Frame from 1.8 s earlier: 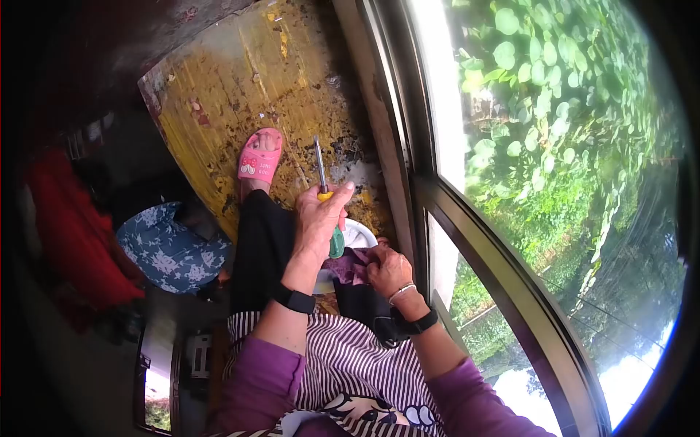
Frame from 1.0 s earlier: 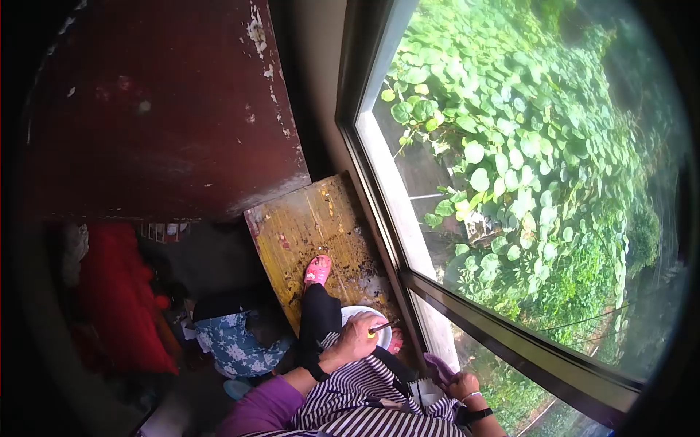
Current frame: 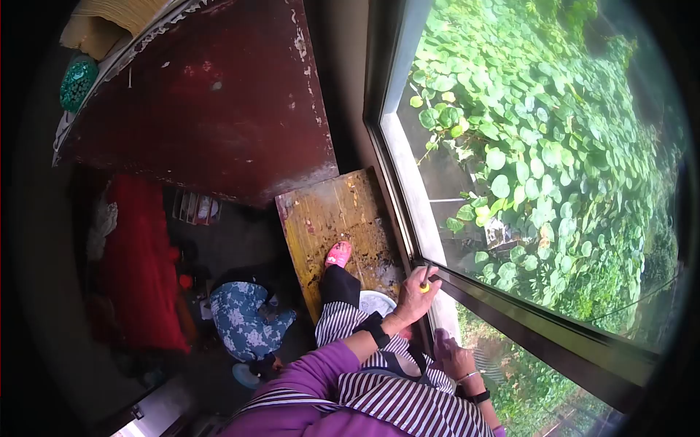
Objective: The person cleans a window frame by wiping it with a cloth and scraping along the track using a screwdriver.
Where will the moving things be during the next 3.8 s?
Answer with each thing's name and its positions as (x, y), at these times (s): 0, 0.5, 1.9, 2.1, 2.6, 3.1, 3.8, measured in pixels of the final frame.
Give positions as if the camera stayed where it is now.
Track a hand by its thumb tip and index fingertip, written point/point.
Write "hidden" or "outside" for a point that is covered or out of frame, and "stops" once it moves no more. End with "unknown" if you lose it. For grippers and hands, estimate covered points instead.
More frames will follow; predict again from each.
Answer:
screwdriver with green and yellow handle: (424, 287) (350, 264) (364, 264) (368, 270) stops
purple cloth: (443, 347) (368, 261) (375, 262) stops
left hand: (438, 285)/(435, 269) (362, 263)/(362, 255) (371, 262)/(370, 259) (373, 268)/(371, 265) stops
right hand: (444, 355)/(446, 343) (369, 256)/(368, 254) (369, 155)/(370, 156) (369, 160)/(376, 154) (375, 171)/(378, 168) (362, 159)/(378, 153) (365, 162)/(369, 152)

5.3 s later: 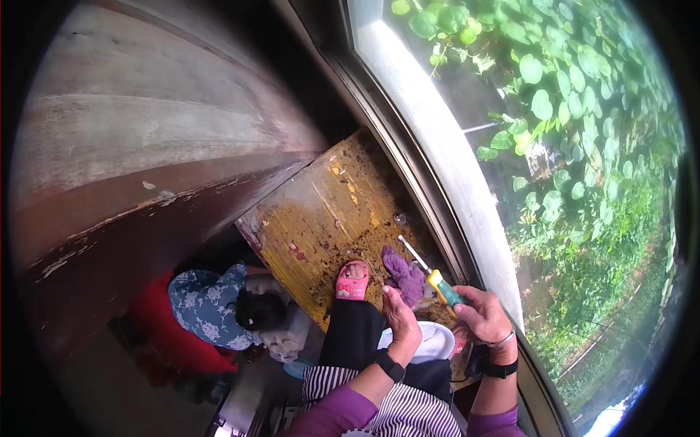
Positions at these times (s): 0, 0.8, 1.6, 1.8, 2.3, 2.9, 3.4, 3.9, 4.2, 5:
screwdriver with green and yellow handle: (435, 279) (385, 128) (379, 129) (378, 131) (367, 103) (365, 109) (364, 96) (365, 99) (356, 90) (357, 94)
left hand: (385, 287)/(403, 292) (407, 287)/(412, 299) (405, 282)/(409, 298) (406, 283)/(410, 298) (402, 285)/(407, 297) (401, 283)/(405, 295) stops
right hand: (455, 311)/(453, 294) (378, 147)/(393, 151) (370, 148)/(387, 153) (360, 148)/(374, 157) (359, 118)/(370, 125) (359, 128)/(374, 131) (362, 115)/(374, 115) (360, 119)/(372, 122) (354, 109)/(365, 108) (355, 115)/(369, 116)

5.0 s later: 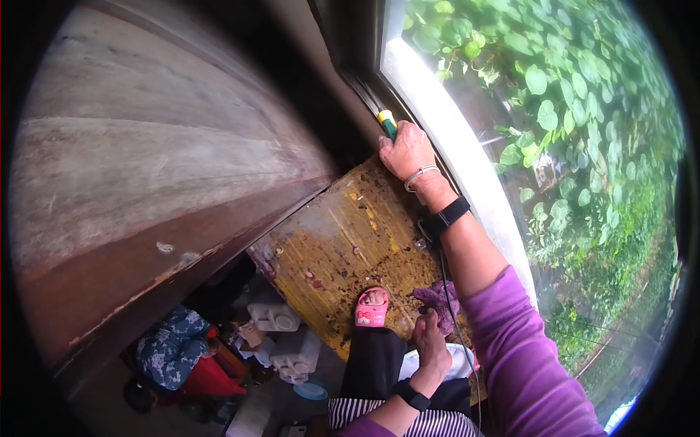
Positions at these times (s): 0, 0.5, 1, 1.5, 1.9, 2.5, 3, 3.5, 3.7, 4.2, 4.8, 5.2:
screwdriver with green and yellow handle: (385, 117) (378, 98) (382, 109) (365, 95) (368, 100) (363, 96) (358, 227) (438, 347) (438, 354) (448, 359) (439, 355) (441, 353)
purple cloth: (440, 305) (440, 305) (440, 305) (440, 305) (440, 305) (440, 305) (440, 305) (440, 305) (440, 305) (465, 346) (481, 292) (481, 295)
left hand: (430, 310)/(436, 321) (428, 308)/(434, 320) (428, 308)/(435, 316) (426, 310)/(433, 319) (429, 313)/(439, 318) (422, 315)/(432, 319) (416, 330)/(421, 325) (446, 340)/(446, 330) (445, 346)/(446, 347) (460, 352)/(459, 354) (451, 349)/(445, 345) (454, 347)/(446, 345)
right hand: (384, 140)/(397, 140) (378, 116)/(389, 116) (378, 130)/(393, 131) (369, 120)/(379, 115) (369, 120)/(383, 121) (364, 118)/(376, 113) (375, 259)/(383, 248) (452, 360)/(459, 347) (462, 368)/(470, 350) (458, 345)/(461, 331) (474, 299)/(481, 277) (477, 302)/(482, 277)

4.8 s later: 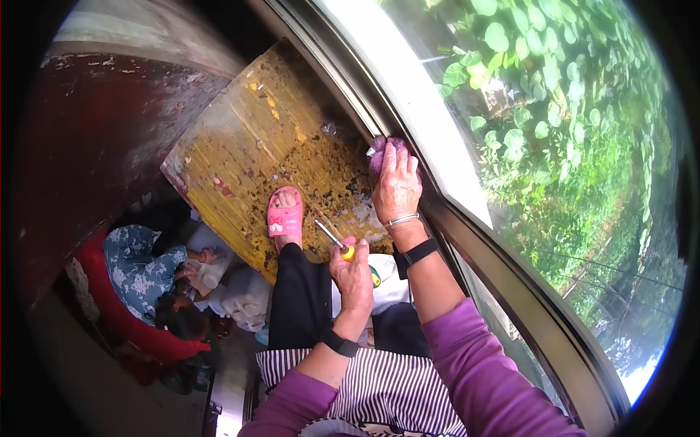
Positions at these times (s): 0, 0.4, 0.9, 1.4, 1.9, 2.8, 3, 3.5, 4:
screwdriver with green and yellow handle: (348, 252) (351, 251) (356, 251) (351, 249) (345, 245) (339, 250) (336, 246) (329, 244) (325, 240)
purple cloth: (386, 156) (387, 159) (387, 162) (404, 189) (372, 244) (401, 185) (382, 193) (392, 146) (268, 13)
left hand: (363, 243)/(356, 241) (366, 241)/(358, 240) (370, 241)/(363, 240) (365, 239)/(359, 236) (359, 234)/(354, 233) (352, 239)/(346, 237) (349, 233)/(343, 232) (339, 233)/(335, 229) (336, 229)/(331, 229)
right hand: (388, 178)/(392, 146) (393, 182)/(394, 146) (387, 181)/(390, 149) (401, 203)/(410, 176) (380, 259)/(387, 252) (406, 202)/(415, 184) (390, 204)/(393, 197) (400, 183)/(406, 168) (264, 41)/(270, 34)

